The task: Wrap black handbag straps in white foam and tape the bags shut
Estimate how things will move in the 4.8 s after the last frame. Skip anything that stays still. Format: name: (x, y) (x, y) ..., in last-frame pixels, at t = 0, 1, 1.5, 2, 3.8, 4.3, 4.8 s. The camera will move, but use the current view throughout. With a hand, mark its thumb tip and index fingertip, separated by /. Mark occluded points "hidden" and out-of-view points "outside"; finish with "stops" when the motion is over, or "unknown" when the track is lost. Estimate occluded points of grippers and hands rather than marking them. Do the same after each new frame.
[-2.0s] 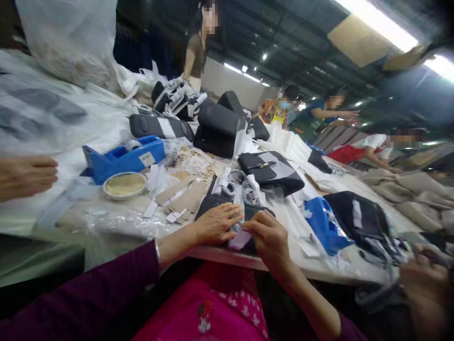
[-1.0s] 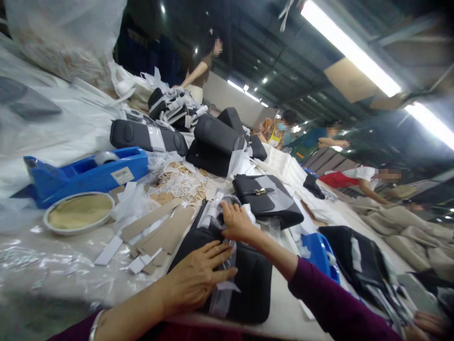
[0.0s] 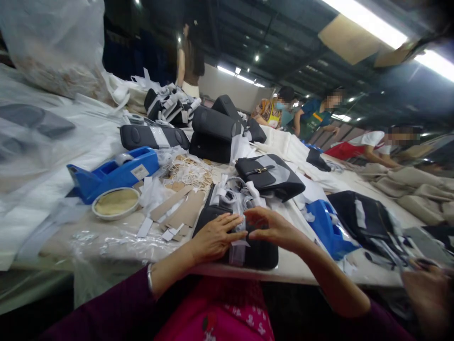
translucent white paper strip: (239, 242) (247, 247) (245, 230) (247, 228) hidden (258, 228) (247, 235)
left hand: (232, 240)/(249, 233) (239, 250)/(251, 235) (233, 238)/(244, 216) (235, 242)/(247, 225) unknown
right hand: (251, 231)/(246, 214) (259, 260)/(250, 267) (246, 219)/(241, 225) (247, 217)/(244, 223) (377, 243)/(372, 240) (357, 254)/(355, 257) (241, 214)/(243, 217)

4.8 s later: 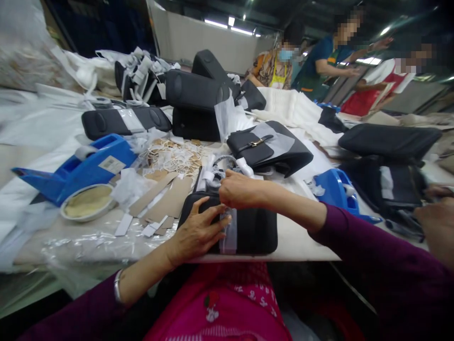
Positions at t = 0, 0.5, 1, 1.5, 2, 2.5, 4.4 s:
black handbag with paper band: (228, 216) (228, 216) (228, 216) (228, 216) (228, 216) (227, 214) (125, 135)
translucent white paper strip: (228, 229) (225, 227) (224, 221) (224, 222) (224, 222) (229, 216) (117, 123)
left hand: (223, 233)/(232, 221) (223, 232)/(232, 223) (223, 233)/(235, 221) (219, 231)/(234, 218) (199, 199)/(198, 186) unknown
right hand: (226, 201)/(230, 204) (220, 201)/(224, 200) (222, 176)/(222, 176) (223, 204)/(219, 193) (271, 194)/(269, 190) (259, 196)/(255, 202) unknown

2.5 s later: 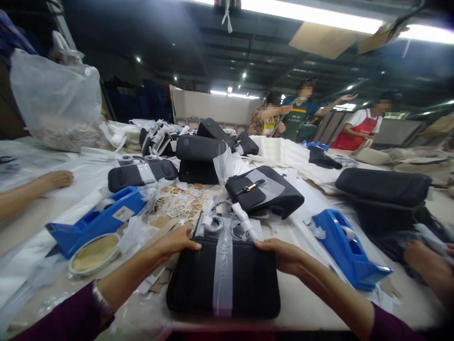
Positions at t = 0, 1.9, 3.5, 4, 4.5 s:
black handbag with paper band: (225, 265) (149, 200) (131, 169) stops
translucent white paper strip: (223, 270) (144, 195) (126, 169) (131, 168) (131, 168)

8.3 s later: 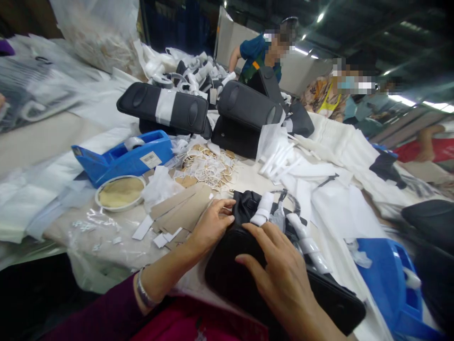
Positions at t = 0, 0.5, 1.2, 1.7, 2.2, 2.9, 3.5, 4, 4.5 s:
black handbag with gold clasp: (278, 270) (279, 269) (302, 277) (291, 270) (286, 272) (291, 274) (275, 269) (272, 268) (286, 256)
left hand: (234, 219)/(237, 204) (241, 224)/(240, 200) (246, 212)/(252, 206) (252, 224)/(262, 218) (250, 228)/(260, 224) (238, 222)/(247, 221) (247, 210)/(243, 222) (245, 212)/(243, 222) (248, 219)/(242, 223)
right hand: (243, 253)/(244, 228) (252, 251)/(254, 236) (373, 284)/(360, 270) (340, 291)/(326, 286) (312, 282)/(301, 272) (374, 275)/(355, 263) (247, 252)/(258, 248) (256, 252)/(266, 252) (278, 256)/(278, 256)

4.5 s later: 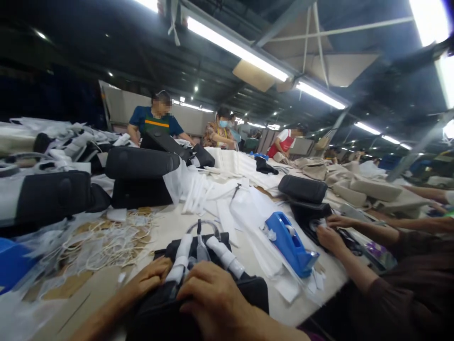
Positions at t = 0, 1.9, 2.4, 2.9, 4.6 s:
black handbag with gold clasp: (199, 294) hidden hidden (195, 252) (195, 252)
white foam sheet: hidden (226, 163) (228, 161) hidden outside
right hand: (181, 305)/(180, 305) (220, 172)/(225, 172) (233, 164)/(233, 163) (266, 162)/(263, 159) unknown

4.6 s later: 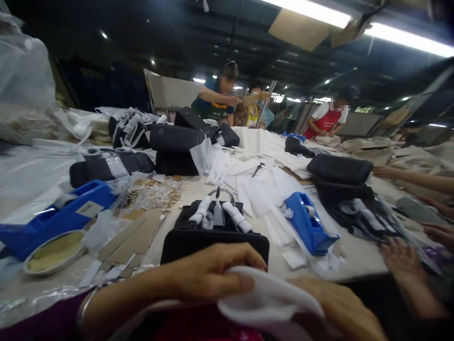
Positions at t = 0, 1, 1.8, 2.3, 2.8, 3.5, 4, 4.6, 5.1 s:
black handbag with gold clasp: (215, 242) (212, 243) (214, 249) (206, 245) (217, 247) stops
white foam sheet: (270, 303) (290, 232) (259, 226) (254, 225) stops
left hand: (252, 269)/(264, 264) (239, 208)/(237, 197) (220, 205)/(232, 194) (213, 198)/(220, 199) (193, 206)/(196, 206) (193, 223)/(203, 215) (195, 220)/(205, 216) (201, 219)/(206, 215) unknown

